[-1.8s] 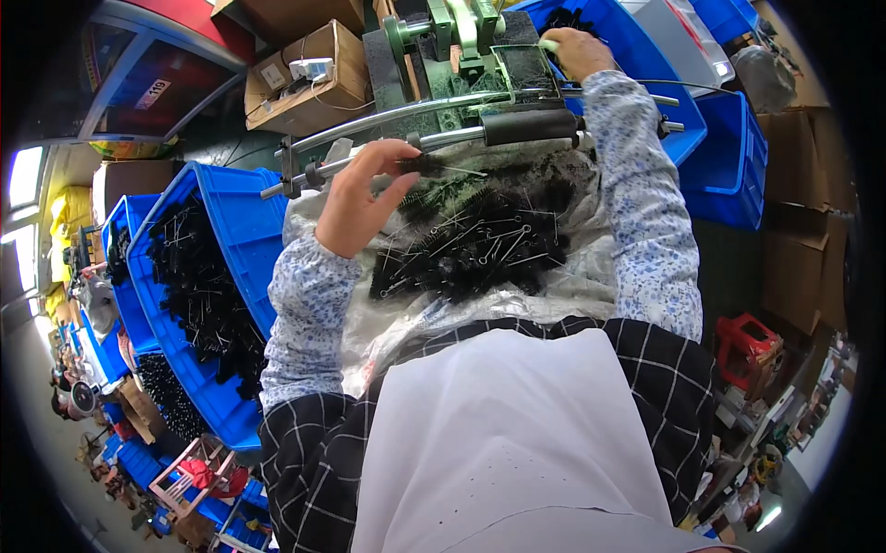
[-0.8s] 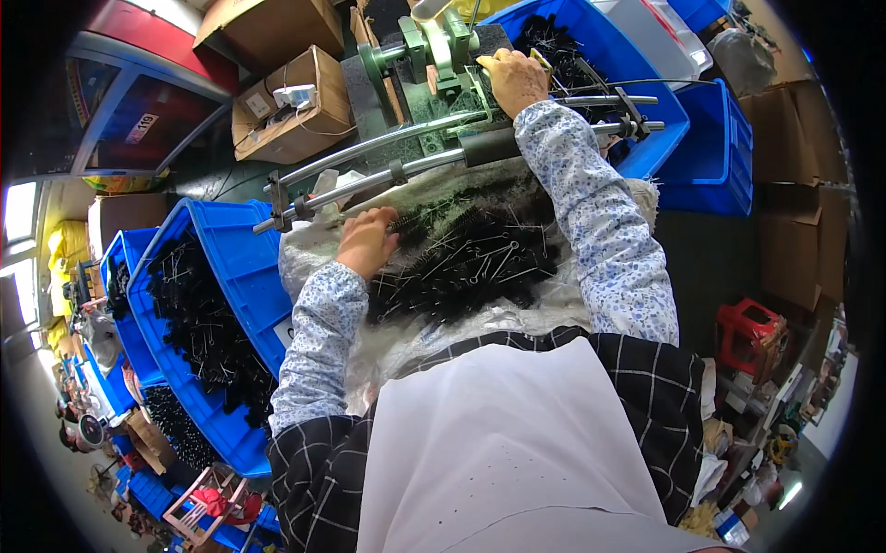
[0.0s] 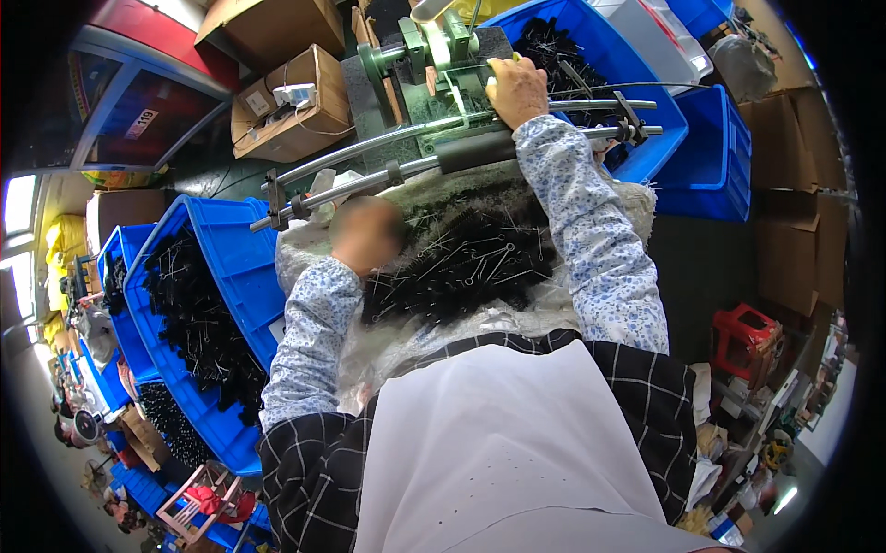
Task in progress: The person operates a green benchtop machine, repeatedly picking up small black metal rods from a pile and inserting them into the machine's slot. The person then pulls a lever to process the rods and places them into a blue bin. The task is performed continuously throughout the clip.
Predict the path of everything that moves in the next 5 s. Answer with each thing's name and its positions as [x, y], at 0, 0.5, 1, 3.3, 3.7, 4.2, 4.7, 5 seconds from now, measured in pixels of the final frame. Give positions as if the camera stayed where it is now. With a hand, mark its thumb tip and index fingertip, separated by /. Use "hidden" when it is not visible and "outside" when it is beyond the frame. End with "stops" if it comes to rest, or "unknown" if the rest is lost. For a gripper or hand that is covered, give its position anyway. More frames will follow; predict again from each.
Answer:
sliding carriage with black grip: [478, 151] [482, 149] [501, 146] [514, 138] [514, 143] [502, 145] [500, 143] [487, 148]
black wire-stem brush: hidden [370, 218] [430, 169] [496, 61] hidden hidden hidden hidden
black wire-stem brush: hidden hidden hidden [386, 171] [441, 156] [481, 66] [479, 57] [479, 66]
black wire-stem brush: hidden hidden hidden hidden hidden [381, 295] [369, 286] [335, 261]
left hand: [388, 240]/[392, 214] [368, 231]/[366, 212] [415, 187]/[410, 164] [368, 194]/[361, 177] [433, 182]/[426, 158] [380, 317]/[371, 291] [364, 295]/[360, 272] [333, 271]/[339, 242]
right hand: [489, 81]/[493, 71] [492, 78]/[495, 71] [556, 44]/[557, 32] [523, 55]/[520, 54] [456, 159]/[450, 139] [502, 72]/[492, 58] [498, 74]/[498, 53] [496, 82]/[497, 61]

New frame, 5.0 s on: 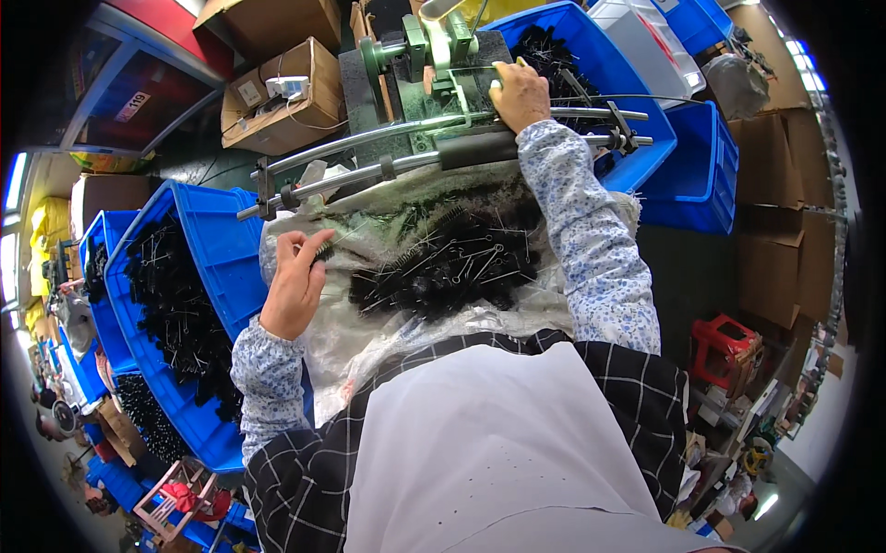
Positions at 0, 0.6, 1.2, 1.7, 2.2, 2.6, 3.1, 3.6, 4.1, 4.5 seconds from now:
sliding carriage with black grip: [479, 149] [495, 144] [500, 147] [487, 147] [488, 147] [487, 147] [466, 152] [491, 147] stops
black wire-stem brush: [323, 253] [342, 211] [436, 164] [478, 69] [478, 68] [475, 67] [468, 68] [484, 66] hidden hidden
black wire-stem brush: hidden hidden hidden hidden [374, 261] [395, 246] [383, 234] [381, 226] [437, 197] [484, 75]
left hand: [320, 263]/[327, 233] [330, 232]/[333, 205] [413, 179]/[409, 158] [388, 298]/[394, 272] [373, 274]/[373, 251] [392, 263]/[391, 237] [375, 253]/[375, 228] [369, 243]/[372, 217] [423, 217]/[418, 197] [446, 220]/[446, 191]
right hand: [494, 85]/[496, 65] [504, 72]/[510, 65] [446, 174]/[442, 147] [499, 74]/[491, 61] [493, 73]/[486, 60] [487, 73]/[477, 61] [481, 82]/[484, 63] [499, 74]/[502, 65] [520, 95]/[514, 80] [499, 87]/[490, 77]

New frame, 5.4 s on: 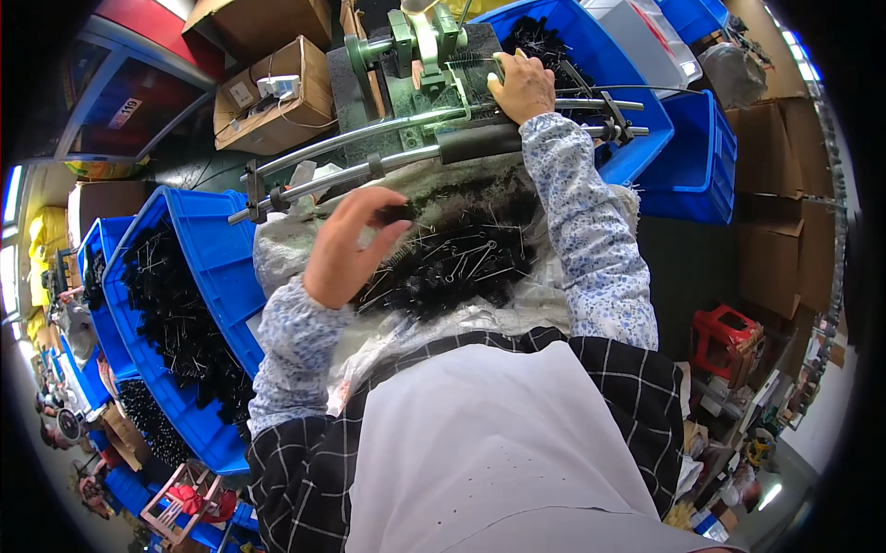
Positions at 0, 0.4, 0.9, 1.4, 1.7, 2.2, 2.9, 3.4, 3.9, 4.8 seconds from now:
sliding carriage with black grip: [480, 142] [418, 154] [496, 137] [491, 137] [482, 141] [479, 141] [415, 153] [494, 137] [492, 137] [479, 141]
black wire-stem brush: [475, 61] [431, 68] [485, 57] hidden hidden hidden hidden hidden hidden hidden
black wire-stem brush: [400, 213] [396, 210] [417, 178] [438, 151] [470, 65] [460, 58] [427, 65] [486, 59] hidden hidden
black wire-stem brush: hidden hidden hidden hidden [418, 286] [414, 290] [404, 263] [395, 237] [432, 158] [463, 61]
left hand: [405, 229]/[400, 199] [388, 226]/[377, 198] [394, 199]/[388, 179] [427, 176]/[420, 150] [422, 297]/[420, 270] [415, 303]/[417, 289] [408, 294]/[410, 284] [377, 245]/[376, 229] [417, 190]/[409, 167] [419, 287]/[421, 272]
right hand: [490, 74]/[497, 55] [444, 78]/[450, 71] [510, 56]/[508, 50] [446, 163]/[439, 145] [486, 69]/[482, 61] [475, 64]/[466, 50] [445, 78]/[449, 71] [511, 55]/[506, 46] [441, 163]/[437, 139] [478, 65]/[474, 51]

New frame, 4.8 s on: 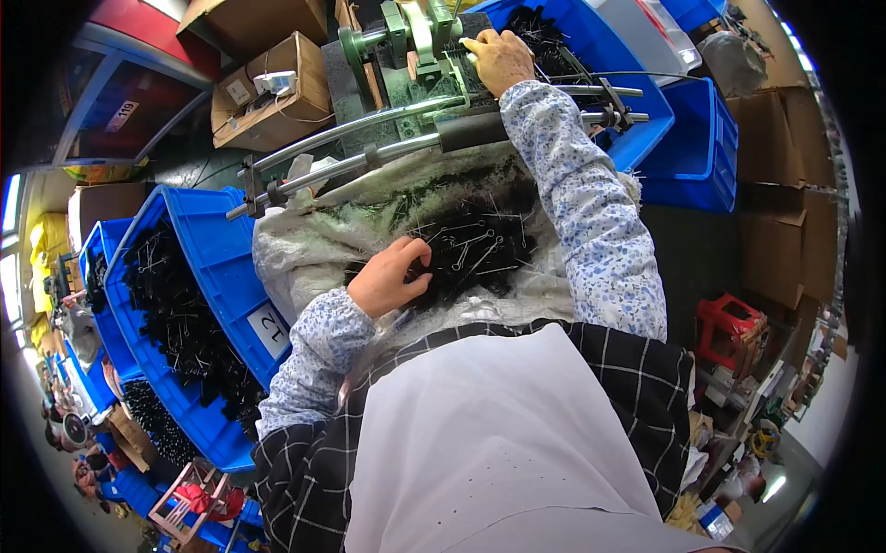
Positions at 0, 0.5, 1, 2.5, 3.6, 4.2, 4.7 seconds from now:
sliding carriage with black grip: [476, 130] [432, 140] [491, 128] [480, 129] [484, 129] [430, 140] [491, 128]
black wire-stem brush: [458, 51] [433, 55] [477, 48] hidden hidden hidden hidden
black wire-stem brush: [418, 268] [380, 248] [390, 236] [463, 53] [476, 48] [430, 57] [481, 48]
black wire-stem brush: hidden hidden hidden [405, 239] [405, 237] [416, 218] [429, 204]
left hand: [420, 278]/[421, 262] [383, 251]/[384, 237] [369, 225]/[366, 211] [412, 246]/[411, 221] [414, 244]/[397, 223] [397, 235]/[391, 208] [406, 218]/[403, 192]
right hand: [473, 55]/[469, 41] [448, 67]/[452, 54] [499, 49]/[497, 40] [483, 54]/[471, 46] [492, 63]/[498, 42] [449, 67]/[453, 60] [509, 41]/[504, 37]

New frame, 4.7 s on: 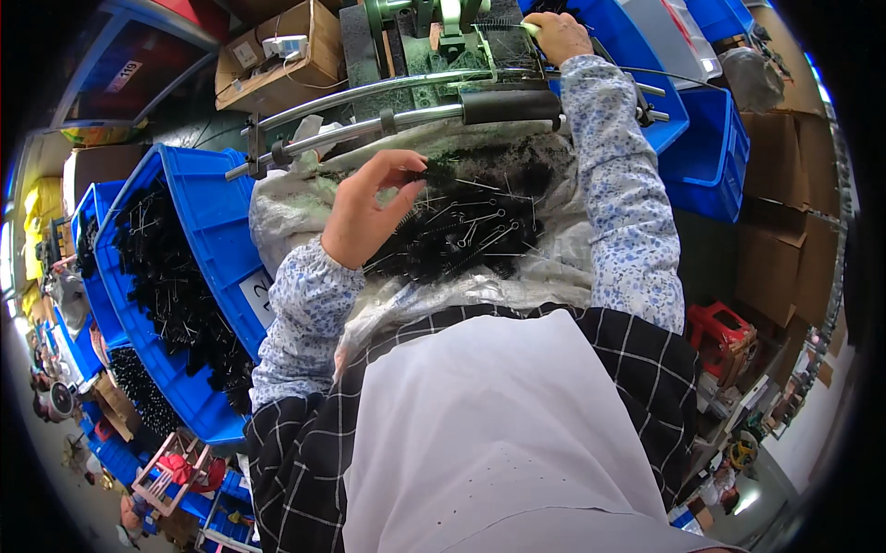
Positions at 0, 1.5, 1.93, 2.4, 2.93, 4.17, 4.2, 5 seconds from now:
sliding carriage with black grip: [509, 106] [498, 105] [492, 104] [459, 108] [507, 105] [495, 108] [495, 108] [449, 110]
black wire-stem brush: [443, 176] [479, 25] [490, 26] [460, 27] [535, 23] hidden hidden hidden
black wire-stem brush: hidden [444, 255] [424, 234] [434, 217] [436, 205] [479, 27] [478, 27] [452, 27]
left hand: [417, 188]/[417, 161] [440, 259]/[448, 247] [405, 238]/[412, 220] [405, 231]/[409, 214] [402, 221]/[405, 199] [444, 259]/[453, 236] [444, 261]/[452, 238] [438, 255]/[452, 231]
right hand: [534, 22]/[529, 18] [497, 31]/[487, 19] [508, 44]/[511, 27] [481, 41]/[485, 30] [554, 23]/[543, 18] [497, 32]/[490, 22] [497, 32]/[488, 22] [468, 41]/[473, 32]

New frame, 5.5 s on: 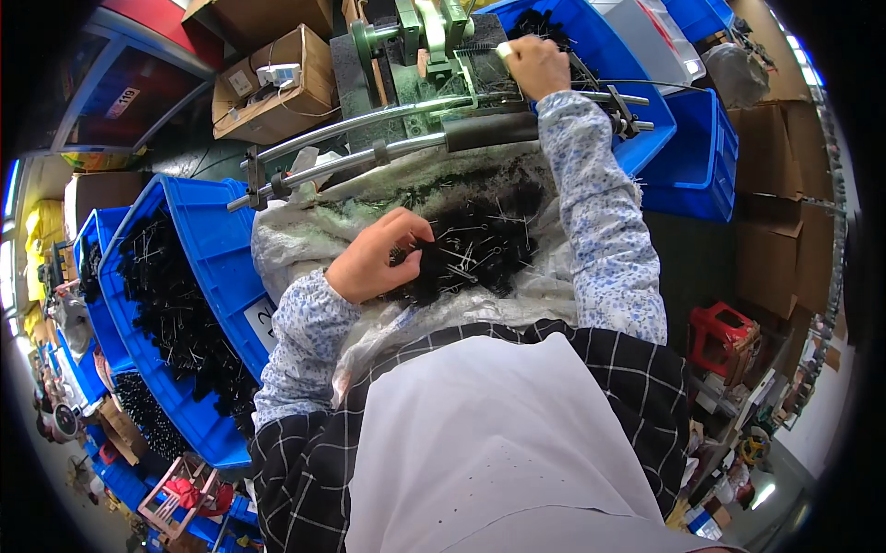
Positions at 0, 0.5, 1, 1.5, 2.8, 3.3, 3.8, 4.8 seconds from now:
sliding carriage with black grip: [491, 130] [490, 130] [490, 130] [489, 131] [482, 133] [485, 133] [439, 139] [487, 133]
black wire-stem brush: [438, 254] [455, 225] [459, 195] [489, 53] [463, 54] [479, 51] [441, 55] hidden
black wire-stem brush: hidden hidden hidden hidden [443, 243] [434, 231] [437, 220] [460, 113]
left hand: [414, 258]/[428, 238] [424, 232]/[430, 216] [420, 214]/[419, 197] [428, 272]/[435, 246] [448, 257]/[443, 232] [432, 245]/[435, 221] [423, 233]/[435, 207] [435, 187]/[426, 152]
right hand: [508, 51]/[510, 43] [571, 46]/[562, 40] [498, 120]/[493, 103] [508, 57]/[500, 45] [481, 57]/[470, 50] [496, 68]/[502, 48] [461, 67]/[464, 51] [477, 108]/[467, 99]

